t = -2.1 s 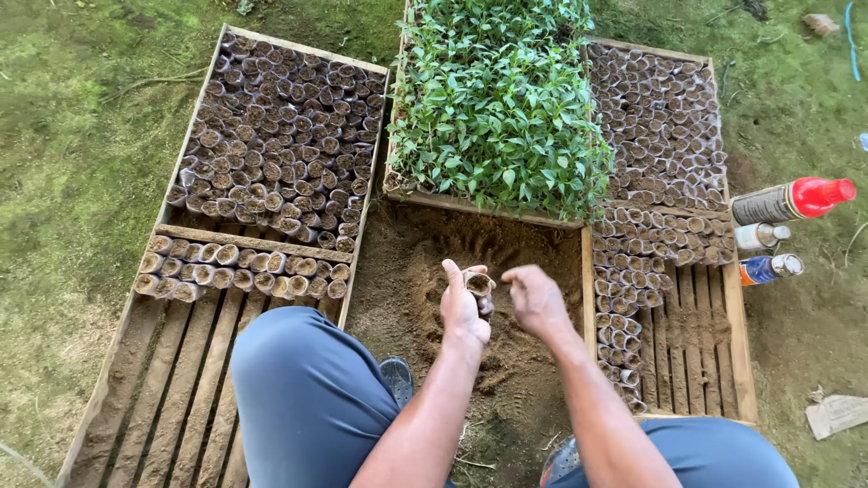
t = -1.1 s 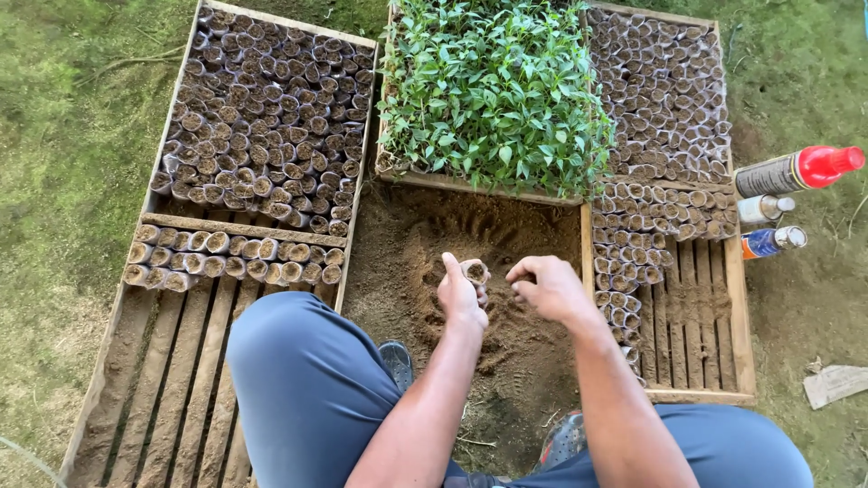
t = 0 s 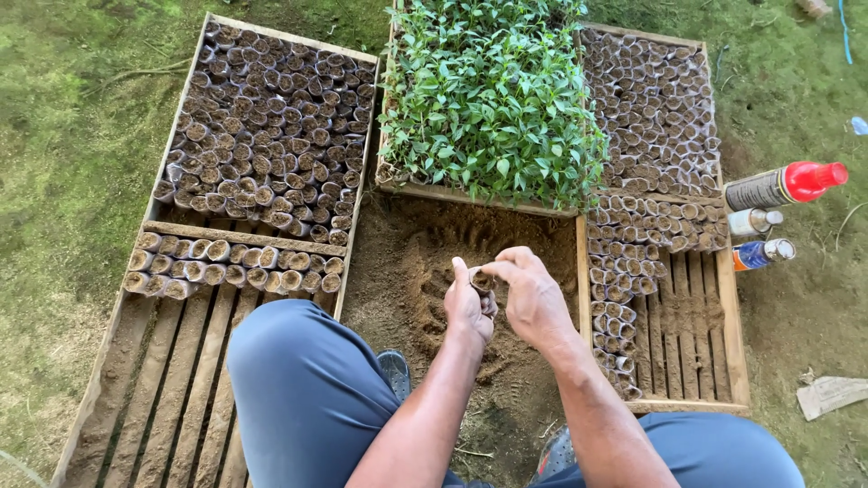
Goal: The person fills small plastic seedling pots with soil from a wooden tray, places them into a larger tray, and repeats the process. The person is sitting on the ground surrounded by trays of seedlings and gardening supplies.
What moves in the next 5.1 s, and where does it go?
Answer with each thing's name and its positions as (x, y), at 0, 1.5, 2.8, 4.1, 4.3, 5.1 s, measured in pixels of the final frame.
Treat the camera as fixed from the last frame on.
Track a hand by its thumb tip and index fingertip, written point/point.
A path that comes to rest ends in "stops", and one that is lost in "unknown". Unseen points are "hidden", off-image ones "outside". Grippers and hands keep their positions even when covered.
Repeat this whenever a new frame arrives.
small plastic seedling pot: (481, 282) (502, 278) (655, 310) (636, 308) (631, 306) hidden
left hand: (450, 262)/(480, 274) (478, 254)/(514, 262) (541, 298)/(528, 309) (528, 297)/(514, 305) (523, 299)/(511, 308) (535, 314)/(536, 317)
right hand: (518, 278)/(484, 274) (511, 298)/(523, 270) (644, 313)/(657, 304) (637, 301)/(641, 303) (632, 300)/(637, 304) (665, 331)/(668, 328)

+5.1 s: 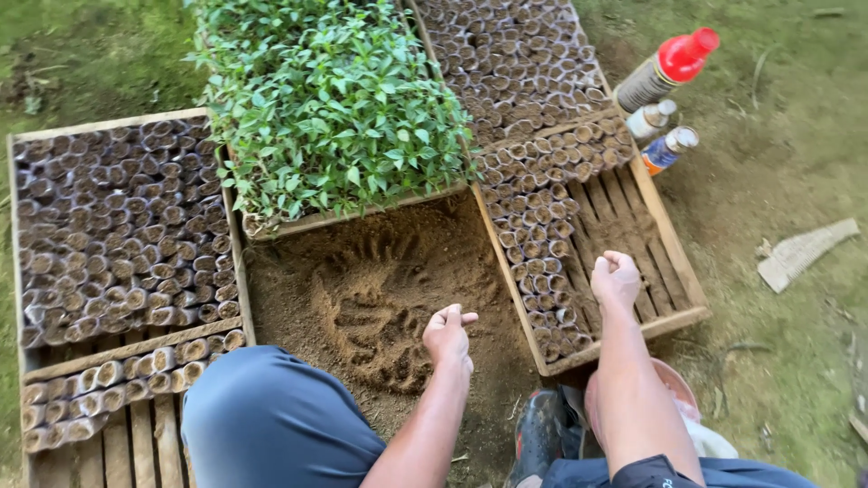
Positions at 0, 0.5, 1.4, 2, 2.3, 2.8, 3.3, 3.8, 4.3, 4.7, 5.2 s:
small plastic seedling pot: hidden hidden (645, 367) (618, 349) (573, 330) (533, 301) (491, 290) (463, 285) (460, 290) (463, 304) (452, 300)
left hand: (454, 305)/(457, 307) (494, 302)/(512, 315) (532, 312)/(535, 327) (587, 346)/(584, 339) (571, 328)/(568, 326) (523, 302)/(519, 305) (471, 284)/(479, 289) (457, 302)/(461, 281) (457, 309)/(462, 296) (462, 309)/(463, 298) (446, 304)/(428, 294)
right hand: (600, 260)/(604, 256) (665, 362)/(659, 362) (636, 376)/(639, 368) (629, 354)/(634, 333) (583, 331)/(589, 310) (551, 298)/(541, 301) (508, 285)/(503, 292) (481, 273)/(484, 276) (469, 290)/(468, 286) (473, 295)/(462, 305) (463, 322)/(457, 311)

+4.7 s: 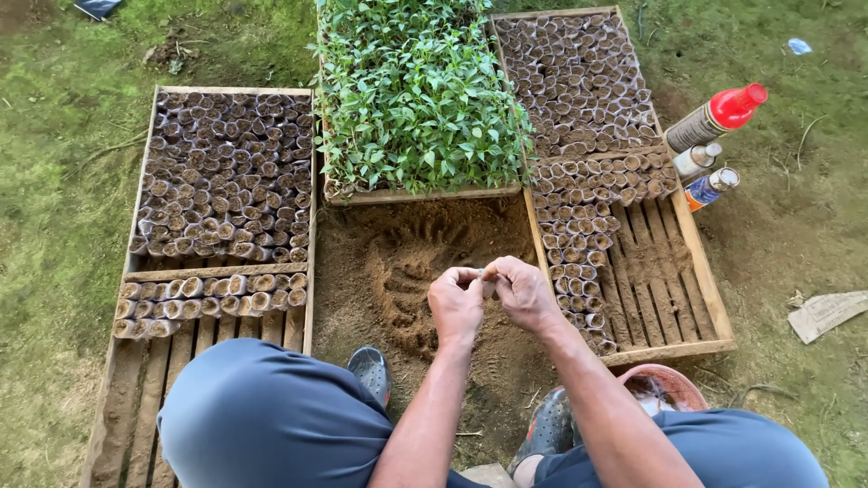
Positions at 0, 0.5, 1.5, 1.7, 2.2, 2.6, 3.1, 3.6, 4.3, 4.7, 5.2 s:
small plastic seedling pot: (484, 282) (475, 277) (474, 281) (464, 283) (450, 295) (453, 287) (432, 282) (409, 273) (413, 278) (415, 279) (420, 276)
left hand: (482, 286)/(486, 276) (470, 279)/(455, 268) (469, 278)/(468, 274) (458, 277)/(457, 277) (448, 283)/(447, 286) (431, 274)/(451, 269) (416, 273)/(434, 267) (397, 265)/(410, 268) (400, 266)/(412, 265) (397, 268)/(414, 263) (395, 270)/(422, 261)
right hand: (495, 275)/(483, 282) (482, 298)/(478, 287) (481, 280)/(475, 290) (472, 291)/(466, 292) (454, 319)/(453, 305) (449, 303)/(452, 292) (431, 300)/(431, 287) (408, 282)/(411, 279) (417, 285)/(413, 269) (406, 284)/(421, 285) (421, 284)/(428, 280)

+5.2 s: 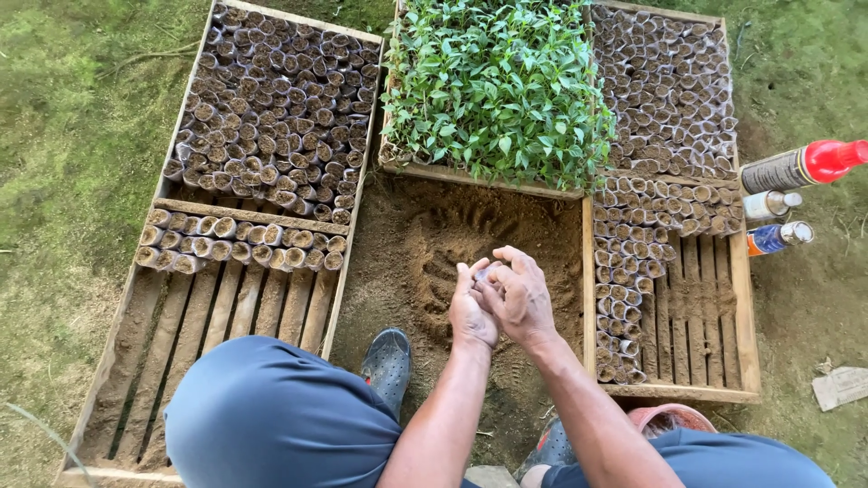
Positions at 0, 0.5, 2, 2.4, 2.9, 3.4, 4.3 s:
small plastic seedling pot: (481, 278) (483, 274) (457, 284) (462, 282) (472, 280) stops
left hand: (455, 265)/(483, 261) (465, 266)/(483, 263) (437, 271)/(457, 272) (436, 269)/(457, 272) (449, 267)/(467, 273) (452, 268)/(470, 274) (445, 260)/(473, 264)
right hand: (483, 288)/(491, 286) (491, 285)/(491, 278) (485, 301)/(480, 297) (497, 288)/(494, 280) (487, 283)/(478, 276) (489, 281)/(473, 274) (484, 281)/(463, 279)

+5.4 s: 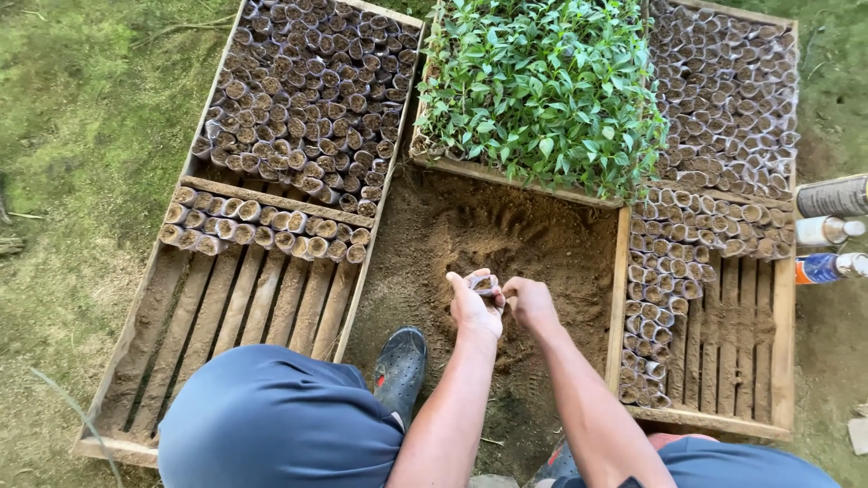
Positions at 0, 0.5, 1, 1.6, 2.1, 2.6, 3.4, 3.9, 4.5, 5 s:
small plastic seedling pot: (486, 286) (505, 295) (504, 290) (509, 288) (508, 289) (509, 291) (494, 286) (502, 290) (513, 294) (511, 292)
left hand: (443, 274)/(483, 272) (461, 273)/(508, 281) (460, 270)/(510, 280) (467, 261)/(504, 265) (472, 256)/(511, 265) (477, 259)/(512, 267) (469, 259)/(498, 266) (480, 260)/(507, 269) (495, 262)/(520, 272) (492, 260)/(519, 273)
right hand: (507, 304)/(500, 299) (524, 298)/(515, 291) (524, 302)/(516, 298) (509, 306)/(508, 291) (513, 312)/(510, 296) (514, 307)/(506, 294) (504, 338)/(508, 324) (549, 297)/(543, 291) (541, 293)/(520, 288) (519, 308)/(512, 300)

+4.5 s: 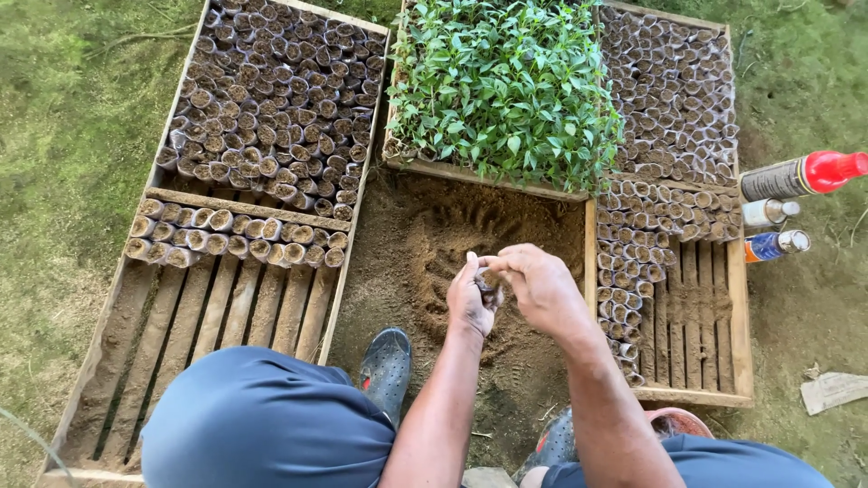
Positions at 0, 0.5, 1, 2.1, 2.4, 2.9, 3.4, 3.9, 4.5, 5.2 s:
small plastic seedling pot: (486, 281) (483, 278) (484, 278) (473, 276) (483, 281) (479, 281) (479, 277) (477, 278) (468, 273) (483, 281)
left hand: (466, 251)/(490, 259) (463, 249)/(489, 259) (456, 248)/(492, 258) (449, 253)/(472, 260) (461, 255)/(482, 265) (461, 252)/(486, 261) (458, 251)/(481, 262) (452, 249)/(478, 256) (445, 254)/(464, 255) (461, 255)/(483, 263)
right hand: (511, 273)/(491, 271) (492, 291)/(485, 284) (502, 276)/(483, 278) (496, 315)/(491, 310) (513, 287)/(501, 279) (514, 270)/(484, 268) (511, 275)/(477, 278) (512, 272)/(475, 273) (477, 362)/(491, 337) (515, 281)/(502, 274)

